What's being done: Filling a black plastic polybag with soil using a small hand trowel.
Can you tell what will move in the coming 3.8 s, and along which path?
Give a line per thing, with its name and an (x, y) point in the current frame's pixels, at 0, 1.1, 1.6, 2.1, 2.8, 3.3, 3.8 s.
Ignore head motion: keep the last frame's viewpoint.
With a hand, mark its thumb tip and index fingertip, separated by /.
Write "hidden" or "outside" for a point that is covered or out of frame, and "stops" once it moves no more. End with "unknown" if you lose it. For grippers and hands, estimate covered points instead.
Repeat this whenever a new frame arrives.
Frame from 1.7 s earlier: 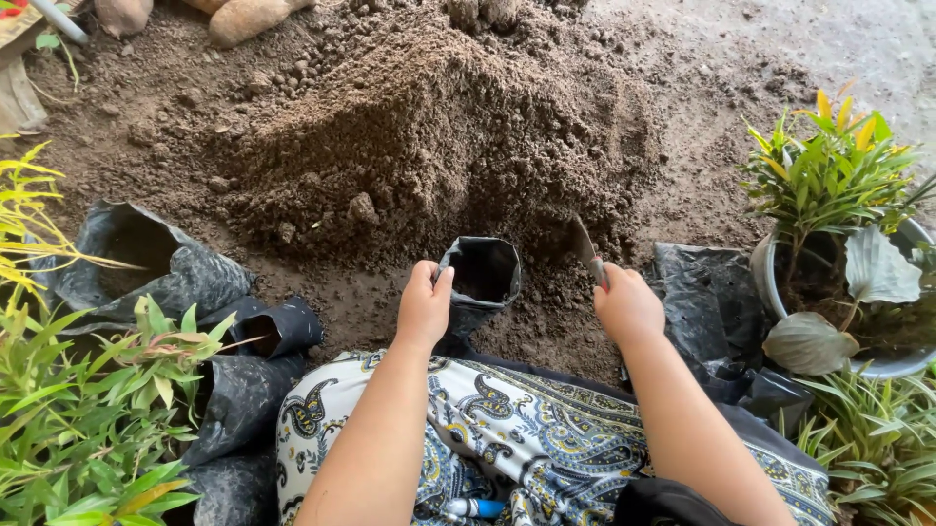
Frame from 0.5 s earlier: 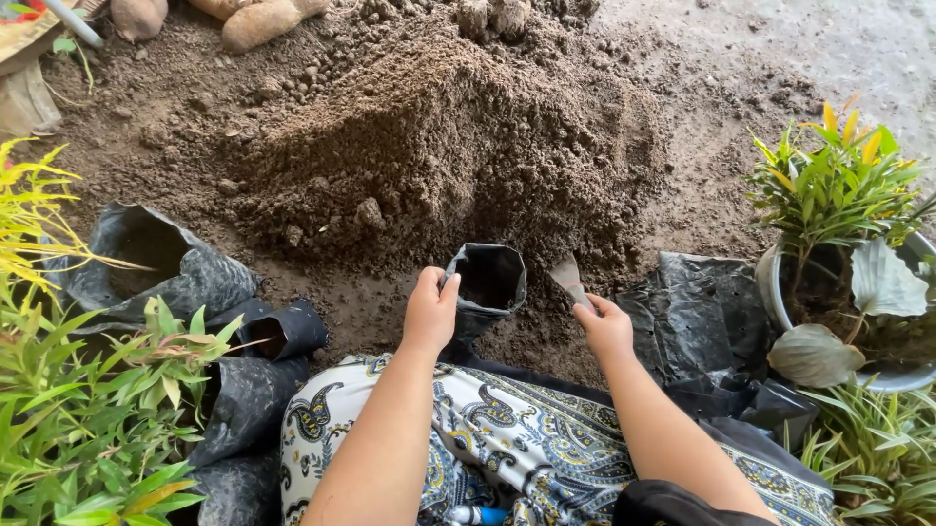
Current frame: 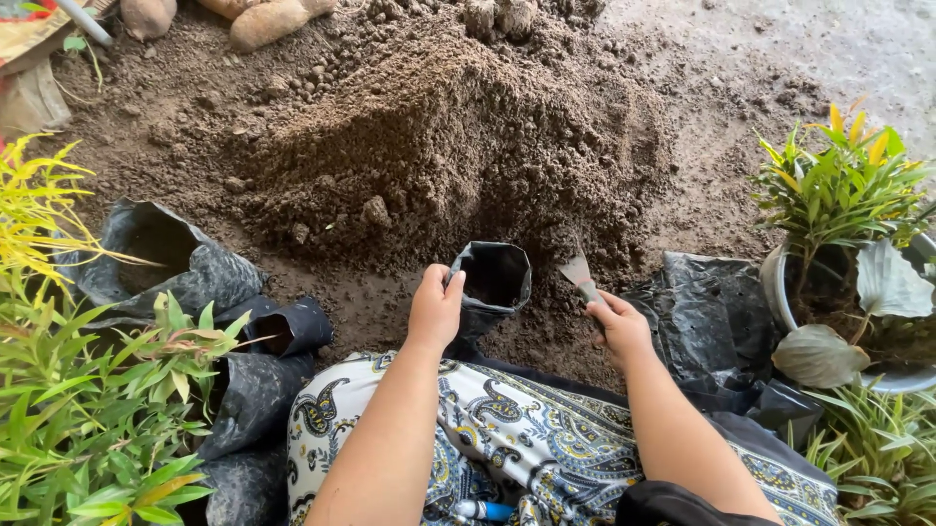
small metal hand trowel: (585, 283) (615, 219) (606, 266) (580, 290) (587, 271) (578, 262) (644, 238)
right hand: (589, 306)/(597, 293) (625, 266)/(632, 237) (620, 303)/(624, 283) (588, 315)/(598, 310) (592, 300)/(602, 288) (599, 301)/(609, 273) (647, 279)/(662, 261)

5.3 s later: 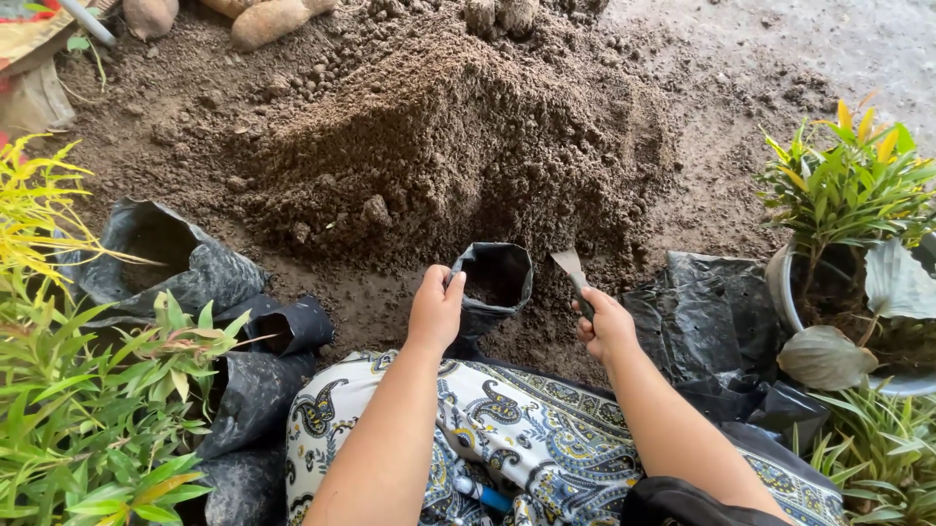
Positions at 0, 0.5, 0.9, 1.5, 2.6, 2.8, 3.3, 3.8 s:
small metal hand trowel: (576, 278) (591, 264) (575, 259) (565, 266) (575, 284) (579, 282) (593, 258) (616, 220)
right hand: (588, 290)/(589, 288) (605, 290)/(610, 279) (607, 297)/(612, 273) (583, 301)/(587, 279) (581, 299)/(585, 302) (585, 301)/(590, 301) (610, 293)/(616, 282) (628, 262)/(639, 241)

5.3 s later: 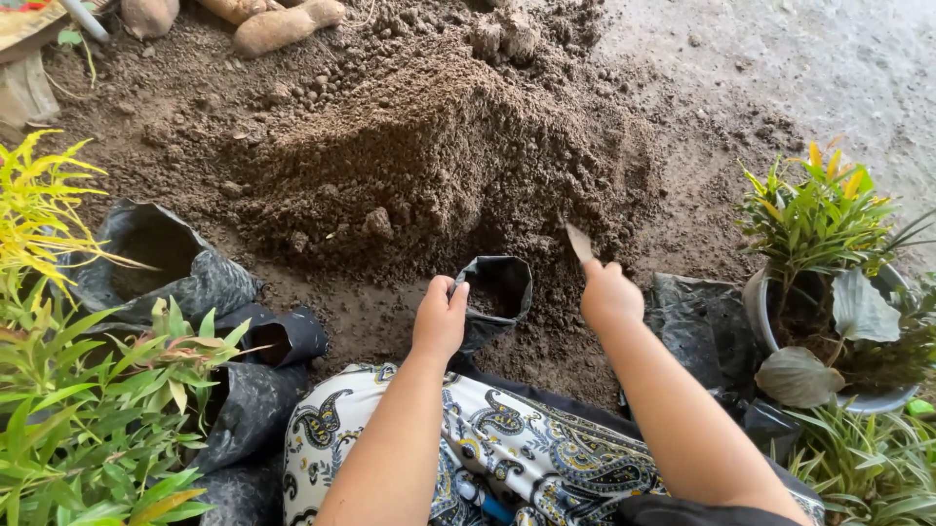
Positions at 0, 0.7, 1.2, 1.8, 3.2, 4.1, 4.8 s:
small metal hand trowel: (582, 248) (573, 260) (547, 237) (583, 295) (580, 309) (620, 315) (580, 311)
right hand: (600, 289)/(594, 274) (619, 275)/(604, 264) (572, 260)/(570, 247) (606, 318)/(607, 301) (608, 318)/(605, 321) (646, 330)/(647, 330) (588, 316)/(590, 310)

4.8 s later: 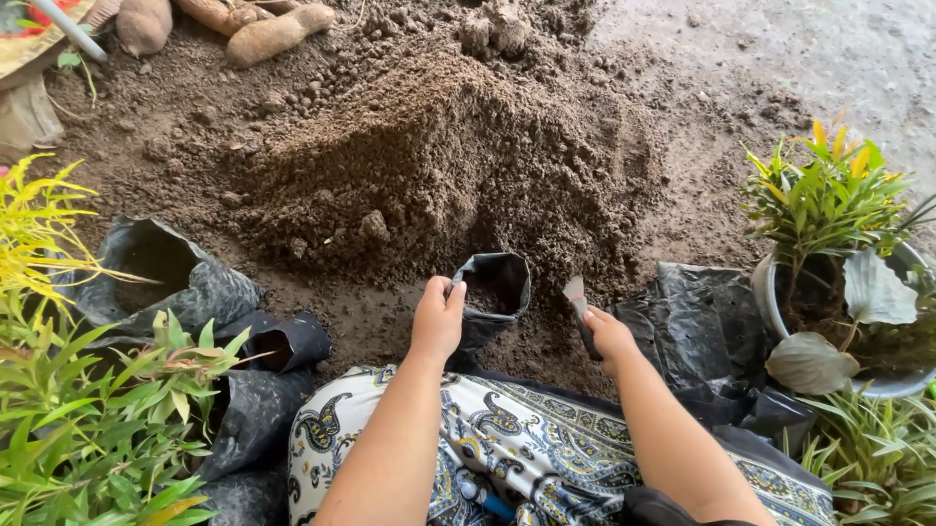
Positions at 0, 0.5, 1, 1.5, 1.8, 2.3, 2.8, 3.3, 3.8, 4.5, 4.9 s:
small black plastic polybag: (490, 298) (489, 298) (488, 299) (490, 298) (491, 300) (463, 294) (431, 291) stops
small metal hand trowel: (581, 307) (604, 301) (536, 282) (576, 259) (564, 289) (544, 305) (523, 312) (542, 265) (519, 250) (519, 291) (526, 251)
left hand: (461, 286)/(458, 298) (462, 285)/(459, 297) (462, 283)/(458, 296) (460, 284)/(459, 298) (460, 285)/(459, 299) (411, 276)/(418, 285) (373, 285)/(378, 294) (371, 285)/(378, 295) (374, 283)/(380, 295) (378, 282)/(385, 293) (381, 280)/(387, 292)
right hand: (589, 312)/(591, 306) (616, 313)/(617, 302) (571, 310)/(565, 288) (602, 297)/(603, 275) (577, 319)/(584, 299) (574, 327)/(573, 308) (548, 328)/(546, 312) (565, 292)/(567, 275) (549, 248)/(549, 238) (546, 285)/(547, 277) (554, 256)/(555, 248)

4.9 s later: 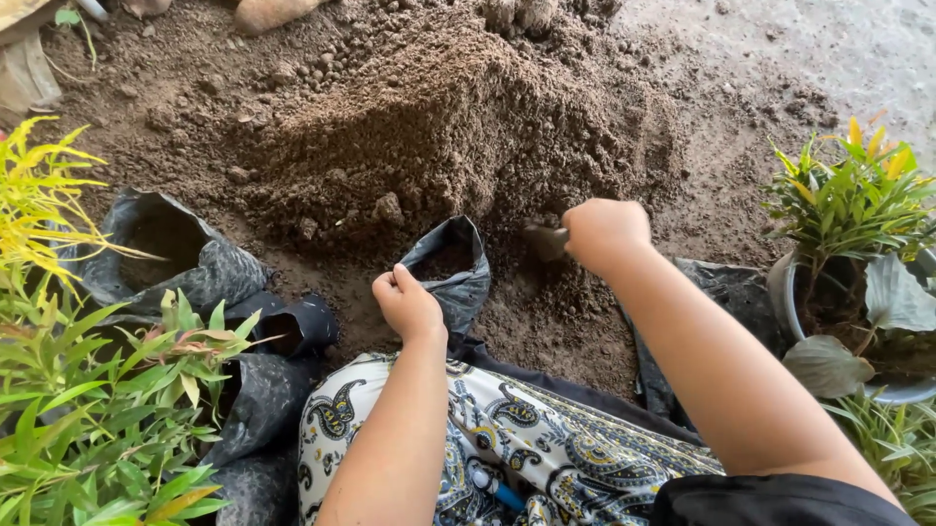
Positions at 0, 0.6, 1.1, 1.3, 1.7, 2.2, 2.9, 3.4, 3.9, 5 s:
small black plastic polybag: (449, 276) (448, 275) (447, 276) (449, 276) (448, 272) (453, 271) (454, 271) (456, 270) (521, 278) (518, 309)
small metal hand trowel: (550, 241) (559, 269) (569, 241) (558, 235) (548, 255) (549, 322) (577, 263) (609, 273) (634, 302) (573, 290)
left hand: (399, 266)/(404, 278) (399, 266)/(403, 278) (397, 266)/(402, 278) (400, 266)/(405, 278) (399, 263)/(404, 275) (404, 261)/(407, 274) (401, 261)/(407, 273) (415, 260)/(418, 273) (503, 273)/(501, 290) (461, 340)/(442, 323)
right hand: (580, 248)/(579, 239) (595, 274)/(591, 266) (597, 236)/(598, 231) (591, 240)/(590, 238) (577, 254)/(577, 244) (578, 311)/(574, 300) (603, 268)/(600, 255) (639, 274)/(631, 263) (659, 324)/(669, 316) (604, 336)/(624, 309)

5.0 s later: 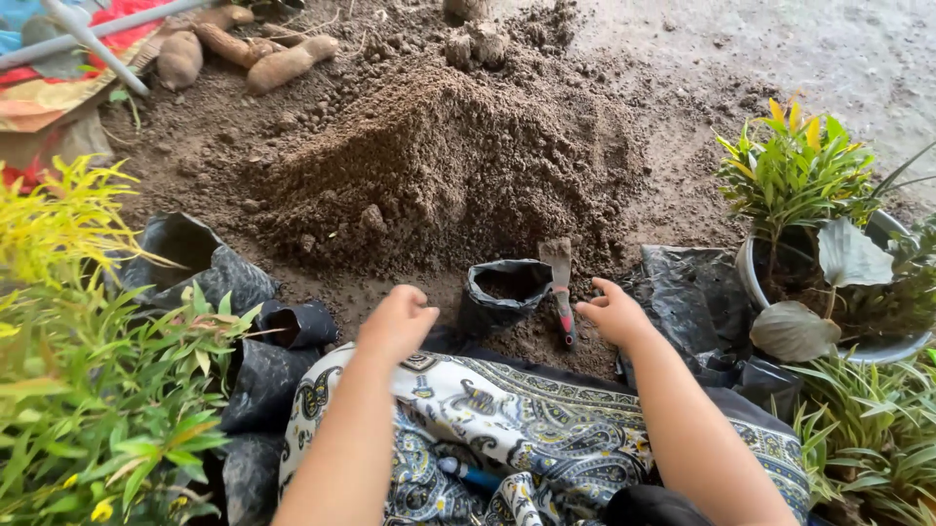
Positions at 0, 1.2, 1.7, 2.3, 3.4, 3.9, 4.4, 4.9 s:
small metal hand trowel: (560, 286) (560, 286) (560, 286) (560, 286) (560, 268) (590, 250) (585, 253) (585, 282)
left hand: (436, 312)/(422, 303) (390, 379)/(379, 344) (480, 271)/(479, 269) (476, 297)/(468, 253) (485, 290)/(487, 260) stops
right hand: (574, 308)/(595, 286) (560, 302)/(571, 296) (553, 287)/(572, 288) (527, 280)/(533, 281) (564, 305)/(580, 301) (595, 279)/(603, 268) (591, 279)/(598, 264) (595, 298)/(603, 293)

